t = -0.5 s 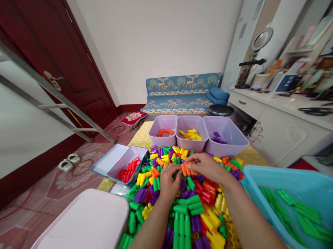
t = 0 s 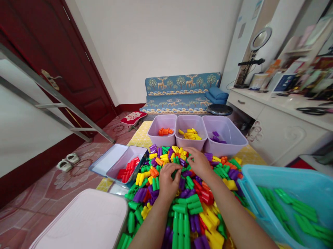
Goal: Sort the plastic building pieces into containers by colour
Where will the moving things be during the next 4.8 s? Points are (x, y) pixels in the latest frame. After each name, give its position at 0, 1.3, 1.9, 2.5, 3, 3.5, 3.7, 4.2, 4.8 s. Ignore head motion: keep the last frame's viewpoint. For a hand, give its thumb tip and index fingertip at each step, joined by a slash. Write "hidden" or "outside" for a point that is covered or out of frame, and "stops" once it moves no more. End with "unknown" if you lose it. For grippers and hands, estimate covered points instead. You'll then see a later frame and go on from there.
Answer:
green building piece: hidden hidden hidden (193, 164) (191, 168) (268, 167) (272, 195) hidden hidden
right hand: (191, 159)/(182, 150) (193, 160)/(192, 159) (199, 163)/(197, 156) (196, 165)/(193, 159) (195, 171)/(191, 167) (261, 166)/(251, 159) (262, 168)/(250, 155) (197, 167)/(205, 160) (183, 170)/(182, 160)

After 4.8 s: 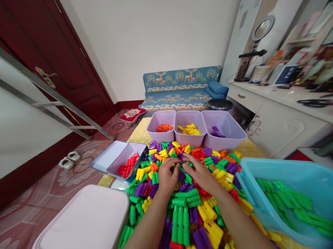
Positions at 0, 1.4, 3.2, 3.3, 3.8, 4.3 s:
bunch of mixed-colour building pieces: hidden hidden (197, 228) (195, 226) (195, 214) (192, 194)
left hand: (178, 164)/(182, 162) outside/(168, 244) outside/(163, 221) (167, 246)/(166, 217) (185, 234)/(186, 206) (188, 204)/(189, 177)
right hand: (182, 164)/(181, 155) outside outside/(268, 244) outside/(249, 231) (208, 232)/(215, 200) (191, 205)/(200, 172)

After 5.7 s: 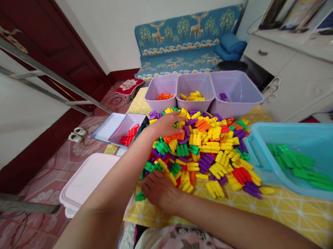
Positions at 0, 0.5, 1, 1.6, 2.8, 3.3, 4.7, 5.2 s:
green building piece: hidden hidden (191, 146) (229, 123) hidden hidden hidden hidden
left hand: (181, 130)/(188, 120) (178, 136)/(182, 130) (188, 148)/(192, 135) (190, 137)/(191, 122) (191, 138)/(193, 124) (191, 139)/(193, 124) (190, 140)/(193, 126) (188, 134)/(188, 124)
right hand: (143, 191)/(145, 190) (191, 138)/(189, 137) (196, 151)/(195, 145) (235, 128)/(234, 127) (199, 134)/(199, 124) (200, 134)/(199, 125) stops

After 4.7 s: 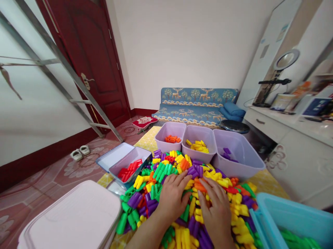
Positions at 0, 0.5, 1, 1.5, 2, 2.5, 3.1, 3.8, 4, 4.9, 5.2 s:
orange building piece: (184, 165) (184, 165) (186, 165) (171, 139) hidden hidden hidden hidden hidden hidden hidden
red building piece: (170, 159) (170, 159) (170, 159) (170, 159) (170, 155) (141, 154) (139, 161) hidden hidden hidden hidden
yellow building piece: hidden hidden hidden hidden (180, 160) (180, 160) (183, 162) (189, 179) (188, 180) hidden hidden
purple building piece: hidden hidden hidden hidden hidden hidden hidden hidden (196, 170) (200, 171) (203, 179)
left hand: (189, 193)/(193, 177) (188, 185)/(188, 174) (182, 167)/(181, 165) (173, 139)/(168, 143) (171, 159)/(173, 154) (142, 156)/(141, 151) (182, 171)/(189, 158) (185, 183)/(189, 177) (187, 184)/(189, 178) (188, 185)/(194, 174) (189, 185)/(196, 176)
right hand: (201, 191)/(200, 180) (201, 191)/(200, 181) (201, 192)/(199, 181) (201, 192)/(199, 181) (201, 193)/(199, 182) (202, 193)/(199, 183) (202, 193)/(199, 182) (196, 190)/(199, 176) (192, 183)/(189, 177) (200, 172)/(200, 169) (205, 178)/(203, 172)

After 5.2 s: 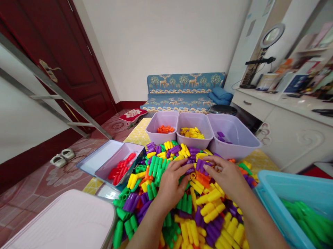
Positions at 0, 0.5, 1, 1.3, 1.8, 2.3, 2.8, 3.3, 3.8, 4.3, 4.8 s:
purple building piece: (203, 167) (225, 136) (226, 135) hidden hidden hidden hidden hidden hidden hidden hidden
yellow building piece: hidden (209, 166) (209, 166) (203, 174) (207, 175) (201, 179) (187, 129) hidden hidden hidden hidden
yellow building piece: hidden hidden hidden hidden (193, 162) (193, 162) (193, 162) (195, 165) (186, 169) (180, 163) (182, 162)
left hand: (190, 175)/(196, 165) (188, 174)/(197, 169) (187, 175)/(192, 162) (187, 175)/(189, 156) (186, 174)/(191, 161) (185, 172)/(186, 166) (180, 168)/(179, 158) (182, 169)/(181, 152) (187, 172)/(187, 160) (174, 170)/(179, 154) (177, 175)/(181, 159)
right hand: (205, 165)/(202, 159) (228, 151)/(232, 142) (205, 166)/(198, 155) (197, 173)/(187, 160) (211, 180)/(206, 166) (201, 180)/(198, 173) (198, 163)/(195, 154) (202, 171)/(195, 159) (189, 177)/(185, 170) (205, 166)/(203, 161) (191, 172)/(187, 165)

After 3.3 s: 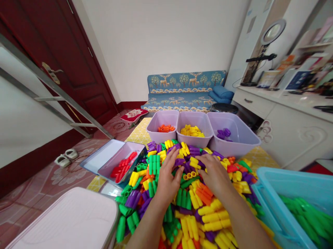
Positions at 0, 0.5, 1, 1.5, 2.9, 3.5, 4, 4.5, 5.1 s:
yellow building piece: (195, 163) (185, 167) (180, 160) (181, 161) (183, 166) hidden hidden hidden hidden
purple building piece: hidden hidden hidden hidden hidden (193, 161) (193, 165) (191, 166) (216, 143)
left hand: (182, 167)/(181, 150) (186, 169)/(187, 158) (174, 167)/(178, 152) (177, 173)/(180, 157) (185, 171)/(189, 160) stops
right hand: (202, 169)/(194, 157) (188, 175)/(185, 168) (204, 163)/(203, 159) (190, 169)/(187, 163) (209, 152)/(208, 146) (196, 164)/(194, 154) (197, 168)/(192, 161) (196, 163)/(190, 162) (219, 148)/(220, 142)

